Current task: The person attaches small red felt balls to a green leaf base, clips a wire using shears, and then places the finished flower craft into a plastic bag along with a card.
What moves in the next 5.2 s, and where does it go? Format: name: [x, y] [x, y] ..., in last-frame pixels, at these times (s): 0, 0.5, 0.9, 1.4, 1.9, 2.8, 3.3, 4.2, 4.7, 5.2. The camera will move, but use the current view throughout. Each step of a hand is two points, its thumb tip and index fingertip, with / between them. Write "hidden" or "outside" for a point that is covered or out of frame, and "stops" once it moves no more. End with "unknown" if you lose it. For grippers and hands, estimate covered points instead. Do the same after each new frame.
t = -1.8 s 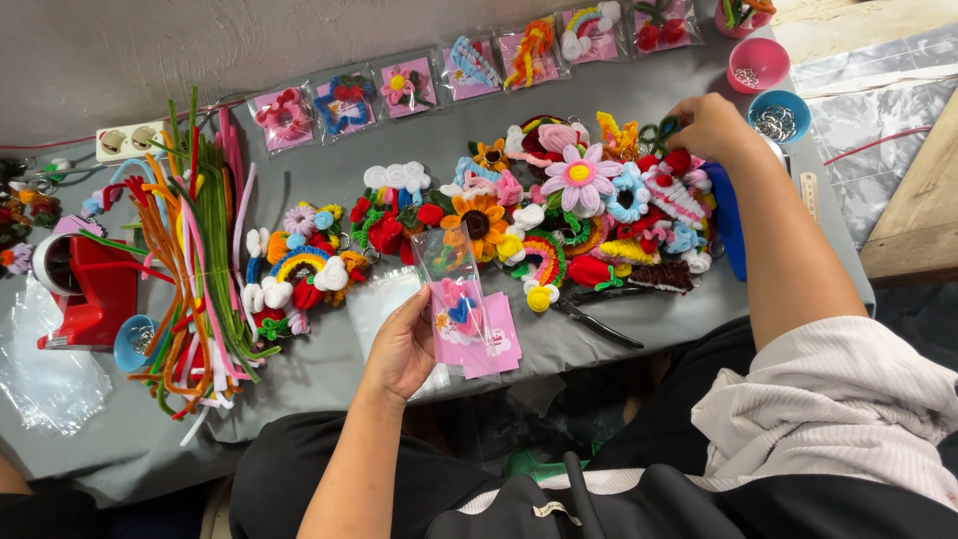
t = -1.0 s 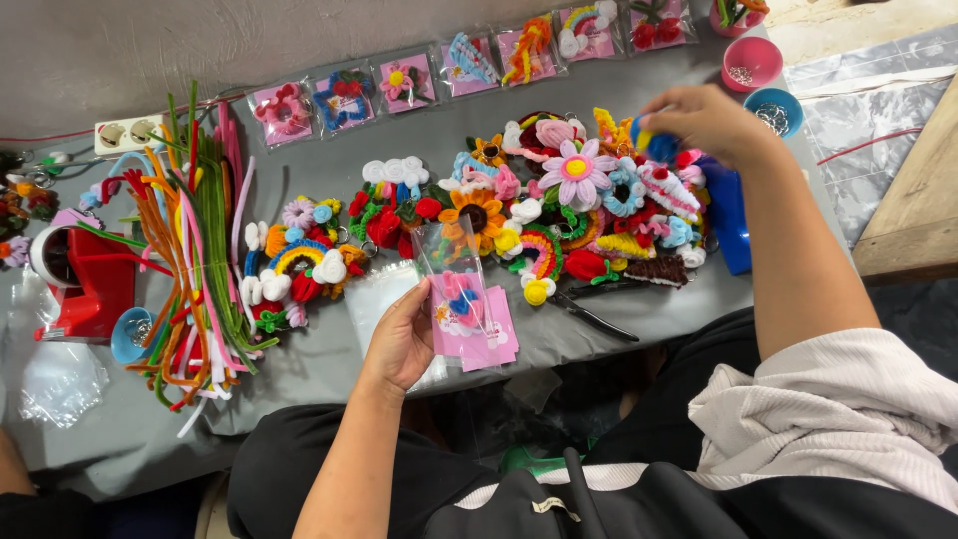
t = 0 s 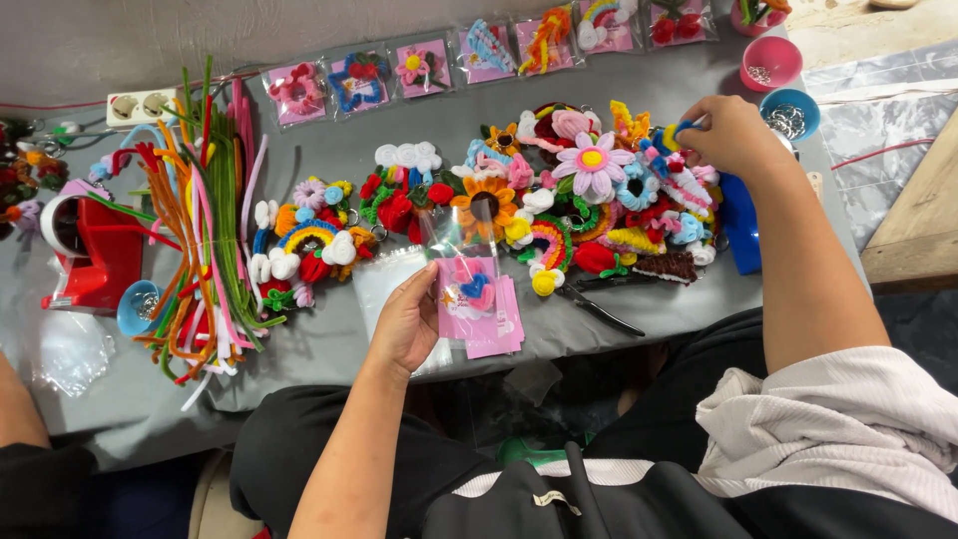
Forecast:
clear plastic bag with pink card and heart craft: [465, 277] [467, 279] [467, 279] [467, 290] [492, 304] [508, 321] [511, 325] [507, 312] stops
pink and blue pipe-cleaner heart craft: [653, 153] [653, 153] [654, 151] [648, 148] [562, 194] [520, 281] [516, 296] [505, 278] stops
left hand: [428, 269]/[443, 267] [429, 267]/[443, 267] [428, 268]/[444, 268] [431, 270]/[450, 267] [467, 278]/[488, 283] [495, 288]/[511, 306] [494, 280]/[504, 304] [484, 284]/[495, 282] stops
right hand: [686, 141]/[688, 129] [673, 149]/[670, 153] [682, 144]/[675, 151] [663, 155]/[660, 144] [582, 185]/[577, 169] [531, 264]/[521, 257] [519, 263]/[514, 270] [523, 267]/[521, 256] [522, 249]/[528, 264] [524, 238]/[523, 248]

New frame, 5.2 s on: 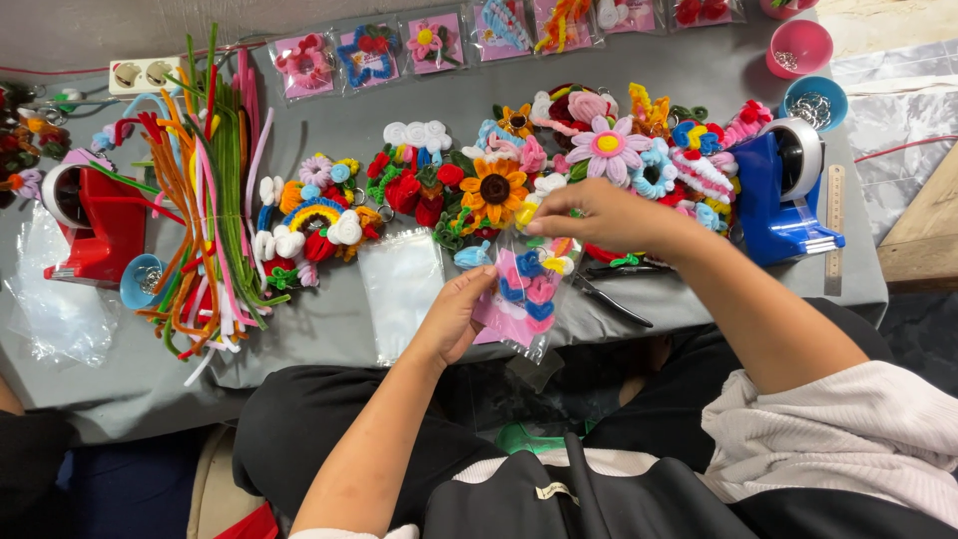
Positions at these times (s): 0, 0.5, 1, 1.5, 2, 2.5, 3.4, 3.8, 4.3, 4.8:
clear plastic bag with pink card and heart craft: [518, 304] [521, 310] [516, 307] [511, 293] [517, 289] [504, 239] [516, 252] [521, 256] [482, 230] [514, 233]
pink and blue pipe-cleaner heart craft: [518, 275] [517, 285] [507, 288] [503, 279] [505, 281] [498, 232] [509, 244] [516, 249] [468, 235] [503, 240]
left hand: [488, 273]/[503, 274] [499, 275]/[511, 281] [500, 277]/[508, 278] [495, 272]/[503, 273] [495, 274]/[504, 271] [502, 295]/[489, 237] [505, 281]/[501, 259] [510, 286]/[508, 264] [485, 264]/[479, 242] [479, 233]/[480, 215]
right hand: [539, 227]/[537, 238] [539, 287]/[532, 284] [556, 302]/[536, 285] [545, 291]/[544, 272] [549, 233]/[540, 252] [558, 223]/[541, 217] [547, 245]/[547, 246] [550, 246]/[548, 248] [536, 212]/[544, 167] [563, 195]/[567, 195]

